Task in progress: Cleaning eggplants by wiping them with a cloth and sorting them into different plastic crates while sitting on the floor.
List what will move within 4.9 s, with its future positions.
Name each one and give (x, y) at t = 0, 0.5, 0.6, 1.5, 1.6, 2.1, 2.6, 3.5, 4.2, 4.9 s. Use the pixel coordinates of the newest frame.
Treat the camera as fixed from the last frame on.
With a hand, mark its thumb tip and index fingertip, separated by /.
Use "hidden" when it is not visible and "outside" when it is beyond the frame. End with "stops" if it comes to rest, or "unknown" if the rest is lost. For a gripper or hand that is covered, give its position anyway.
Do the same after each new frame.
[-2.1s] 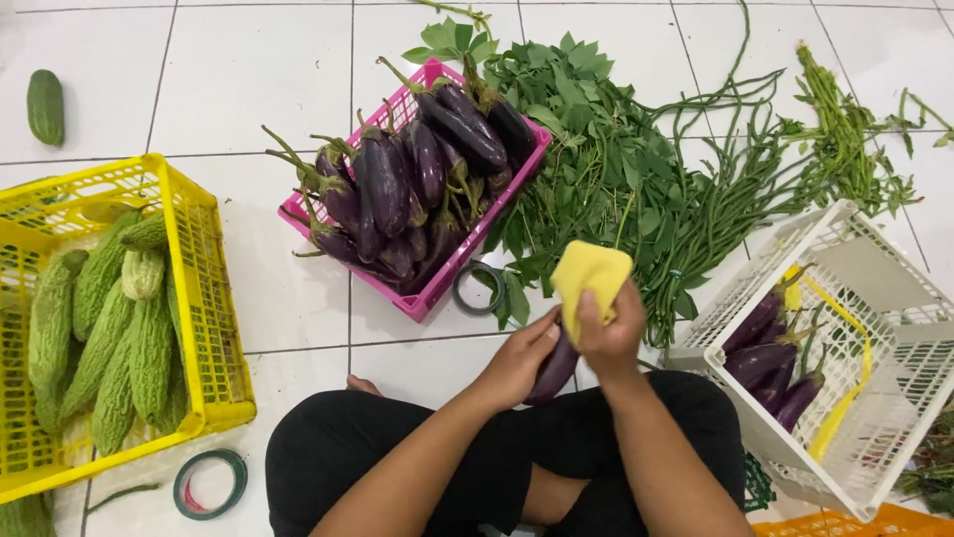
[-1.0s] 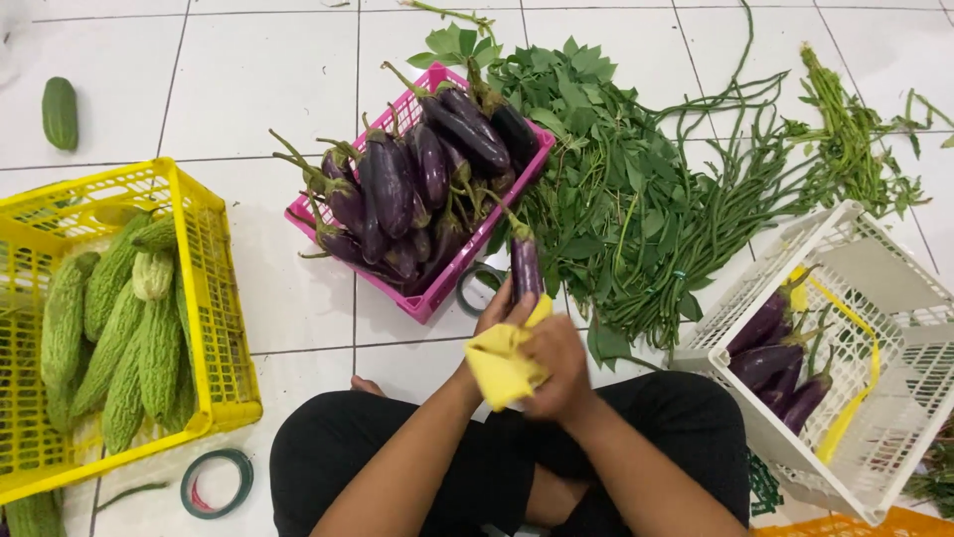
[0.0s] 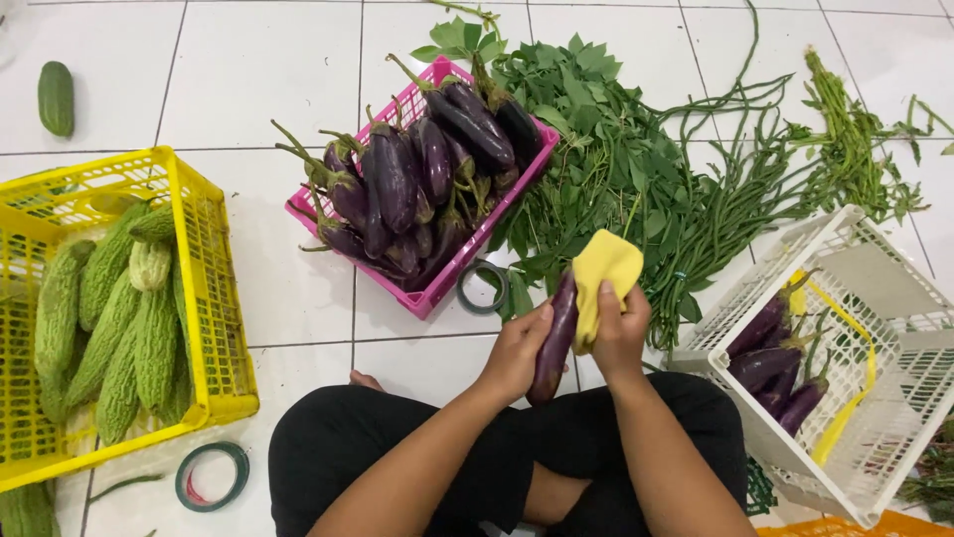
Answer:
long purple eggplant: (558, 337) (520, 285) (517, 298) (539, 311) (541, 312) (532, 311) (541, 325) (524, 309) (517, 305) (548, 358)
yellow cloth: (604, 277) (530, 335) (548, 319) (657, 318) (653, 333) (666, 314) (613, 285) (598, 278) (573, 301) (533, 289)
left hand: (549, 310)/(573, 309) (487, 284)/(525, 283) (484, 281)/(522, 276) (554, 309)/(537, 303) (562, 323)/(552, 299) (564, 334)/(556, 301) (570, 346)/(567, 312) (568, 326)/(550, 300) (560, 320)/(541, 309) (578, 377)/(557, 342)
right hand: (600, 288)/(590, 294) (528, 360)/(527, 335) (545, 344)/(540, 322) (586, 306)/(616, 294) (587, 300)/(604, 289) (585, 300)/(613, 300) (582, 292)/(595, 280) (607, 288)/(596, 289) (598, 293)/(578, 310) (556, 312)/(529, 315)

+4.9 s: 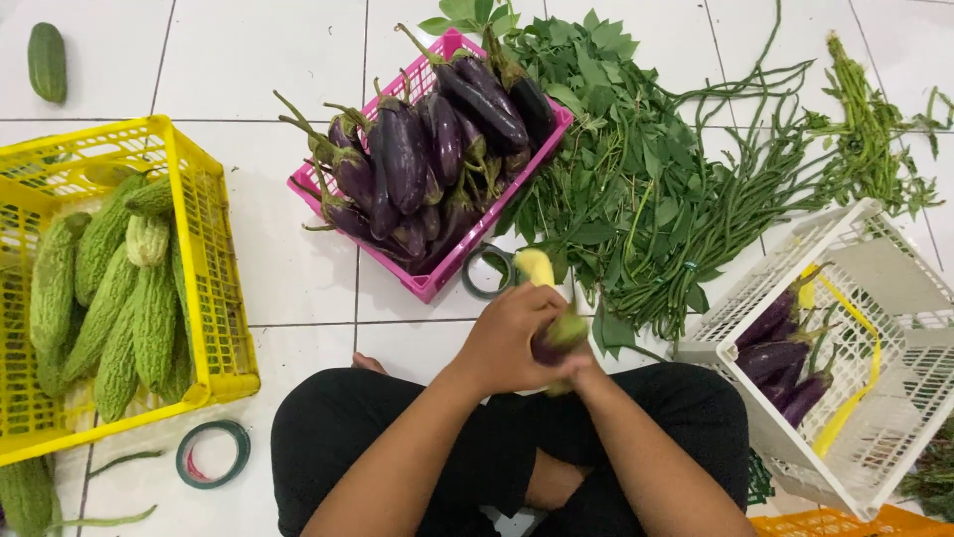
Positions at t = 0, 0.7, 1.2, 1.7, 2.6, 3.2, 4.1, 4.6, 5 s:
long purple eggplant: (552, 343) (550, 319) (569, 328) (524, 266) (542, 311) (571, 309) (556, 302) (531, 295) (543, 277)
yellow cloth: (535, 272) (586, 267) (600, 259) (540, 294) (573, 284) (626, 275) (630, 264) (618, 271) (568, 300)
left hand: (582, 363)/(561, 327) (553, 304)/(556, 277) (560, 296)/(569, 280) (518, 275)/(531, 253) (537, 275)/(537, 275) (573, 331)/(576, 289) (573, 318)/(564, 283) (554, 297)/(554, 281) (569, 303)/(547, 279)
right hand: (558, 296)/(531, 298) (585, 295)/(589, 264) (609, 276)/(623, 268) (538, 318)/(548, 307) (586, 291)/(568, 280) (651, 278)/(624, 265) (634, 281)/(638, 268) (606, 284)/(607, 286) (592, 277)/(565, 289)

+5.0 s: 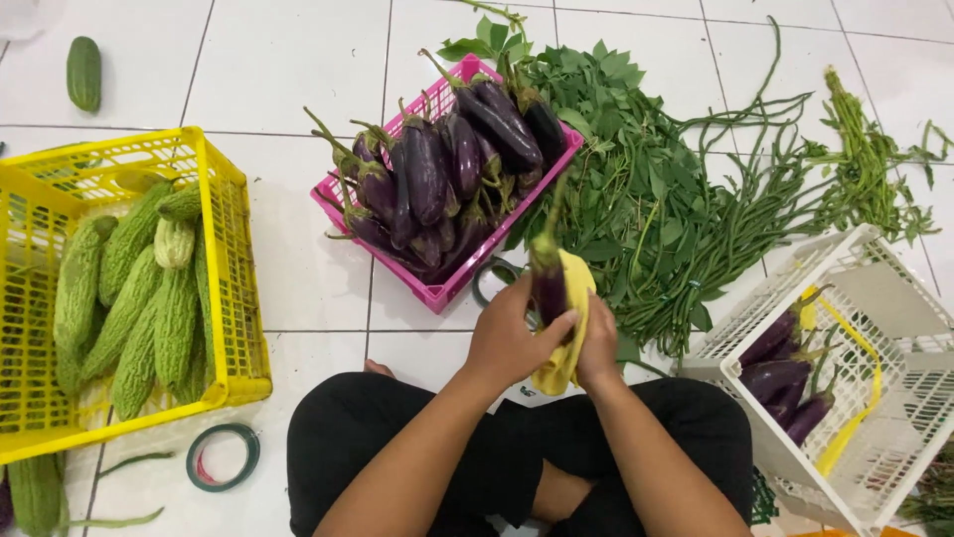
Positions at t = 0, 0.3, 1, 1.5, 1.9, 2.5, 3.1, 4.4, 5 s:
long purple eggplant: (549, 292) (526, 293) (560, 327) (577, 335) (514, 297) (541, 335) (569, 349) (571, 327) (558, 294)
yellow cloth: (571, 318) (554, 320) (599, 286) (614, 280) (541, 316) (572, 305) (594, 297) (608, 298) (597, 299)
left hand: (574, 317)/(552, 295) (546, 291)/(527, 289) (555, 304)/(563, 297) (573, 322)/(574, 307) (487, 272)/(515, 268) (516, 295)/(544, 297) (567, 325)/(559, 313) (576, 331)/(569, 310) (564, 322)/(552, 286)
right hand: (594, 295)/(568, 307) (547, 321)/(537, 338) (585, 299)/(584, 291) (604, 290)/(602, 279) (529, 330)/(528, 325) (561, 318)/(557, 309) (588, 305)/(583, 295) (612, 320)/(596, 304) (576, 325)/(576, 304)

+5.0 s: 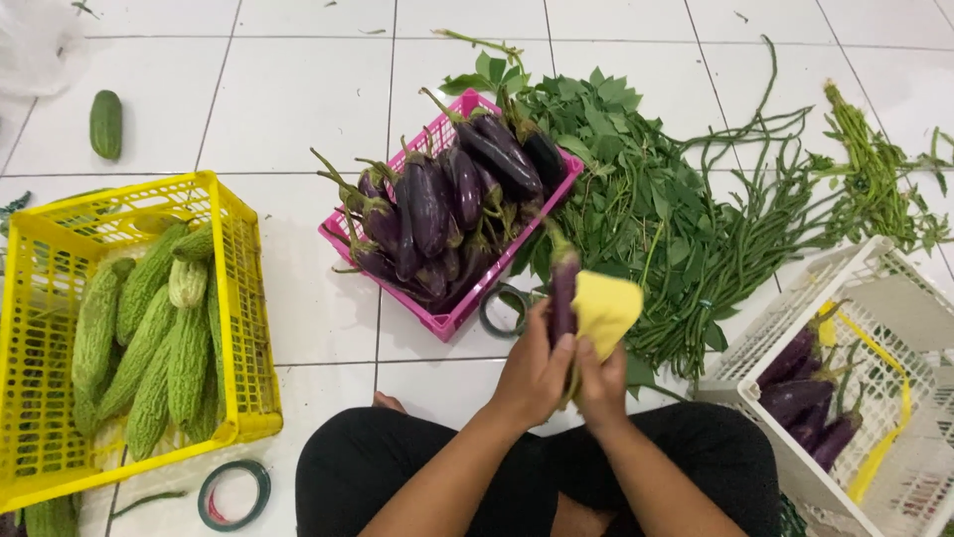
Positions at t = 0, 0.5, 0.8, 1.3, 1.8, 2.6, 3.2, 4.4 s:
long purple eggplant: (563, 310) (543, 290) (586, 343) (537, 292) (570, 345) (547, 302) (583, 333) (536, 298)
yellow cloth: (604, 313) (553, 334) (629, 297) (527, 353) (581, 326) (537, 348) (602, 349) (561, 349)
left hand: (570, 338)/(557, 303) (546, 330)/(540, 295) (589, 348)/(584, 313) (528, 314)/(534, 290) (565, 337)/(573, 314) (516, 316)/(541, 296) (547, 322)/(575, 309) (539, 323)/(533, 289)
right hand: (585, 341)/(583, 320) (538, 371)/(565, 329) (612, 317)/(618, 299) (521, 381)/(550, 325) (573, 357)/(602, 320) (541, 378)/(559, 342) (613, 335)/(607, 316) (608, 347)/(570, 337)

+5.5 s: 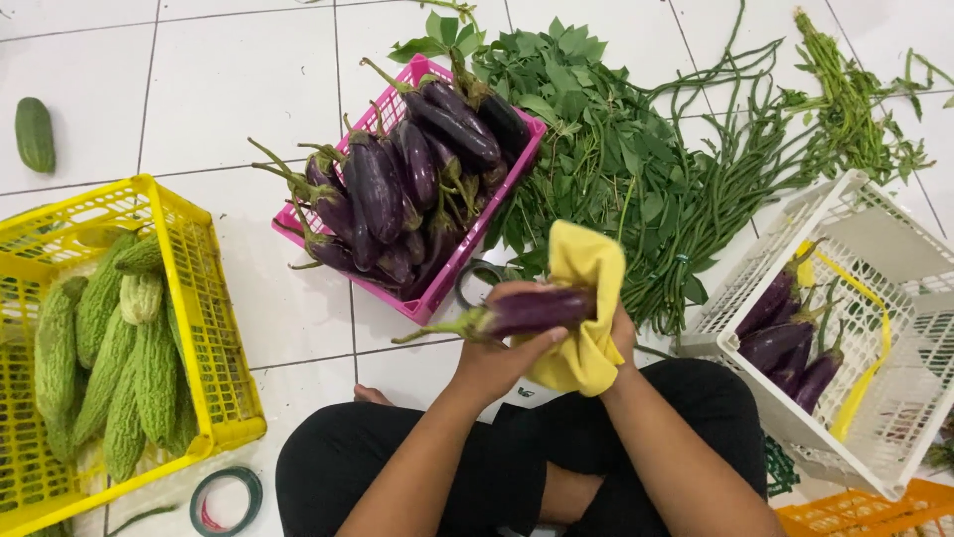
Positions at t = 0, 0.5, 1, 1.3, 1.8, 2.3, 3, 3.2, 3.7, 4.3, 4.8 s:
long purple eggplant: (532, 312) (538, 328) (527, 322) (517, 308) (500, 285) (521, 325) (527, 283) (480, 267) (542, 318) (567, 350) (535, 273)
yellow cloth: (586, 306) (621, 295) (556, 304) (582, 303) (535, 294) (589, 291) (522, 327) (498, 320) (549, 299) (574, 305) (491, 357)
left hand: (571, 334)/(546, 293) (573, 347)/(564, 302) (563, 333)/(549, 296) (553, 314)/(535, 281) (532, 300)/(529, 321) (528, 294)/(539, 303) (540, 311)/(531, 277) (526, 301)/(518, 267) (537, 313)/(530, 267) (568, 339)/(559, 299) (532, 319)/(544, 294)
right hand: (609, 283)/(584, 271) (635, 312)/(627, 288) (566, 275)/(555, 279) (611, 265)/(600, 252) (542, 328)/(535, 300) (583, 310)/(588, 285) (528, 312)/(539, 262) (523, 322)/(510, 312) (564, 294)/(556, 305) (580, 302)/(592, 258) (514, 388)/(516, 323)

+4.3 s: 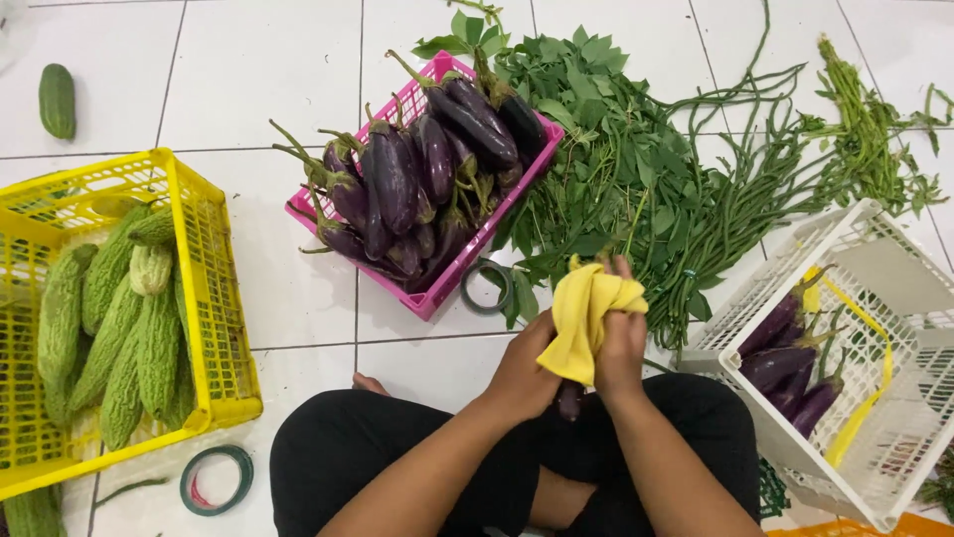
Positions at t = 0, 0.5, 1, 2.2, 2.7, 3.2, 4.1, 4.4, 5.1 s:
long purple eggplant: (578, 358) (552, 279) (533, 281) (535, 360) (542, 297) (481, 285) (580, 360) (652, 420) (857, 397)
yellow cloth: (587, 315) (505, 359) (505, 359) (583, 313) (557, 315) (504, 329) (600, 458) (608, 500) (559, 477)
left hand: (581, 347)/(573, 307) (547, 324)/(559, 301) (525, 311)/(537, 291) (534, 317)/(543, 288) (557, 314)/(534, 259) (463, 278)/(484, 267) (578, 356)/(561, 308) (644, 439)/(641, 385) (568, 424)/(565, 401)
right hand: (593, 312)/(608, 269) (526, 391)/(532, 327) (516, 414)/(523, 360) (522, 344)/(545, 277) (560, 304)/(556, 288) (499, 331)/(513, 296) (644, 484)/(621, 417) (628, 446)/(639, 415) (842, 396)/(875, 397)

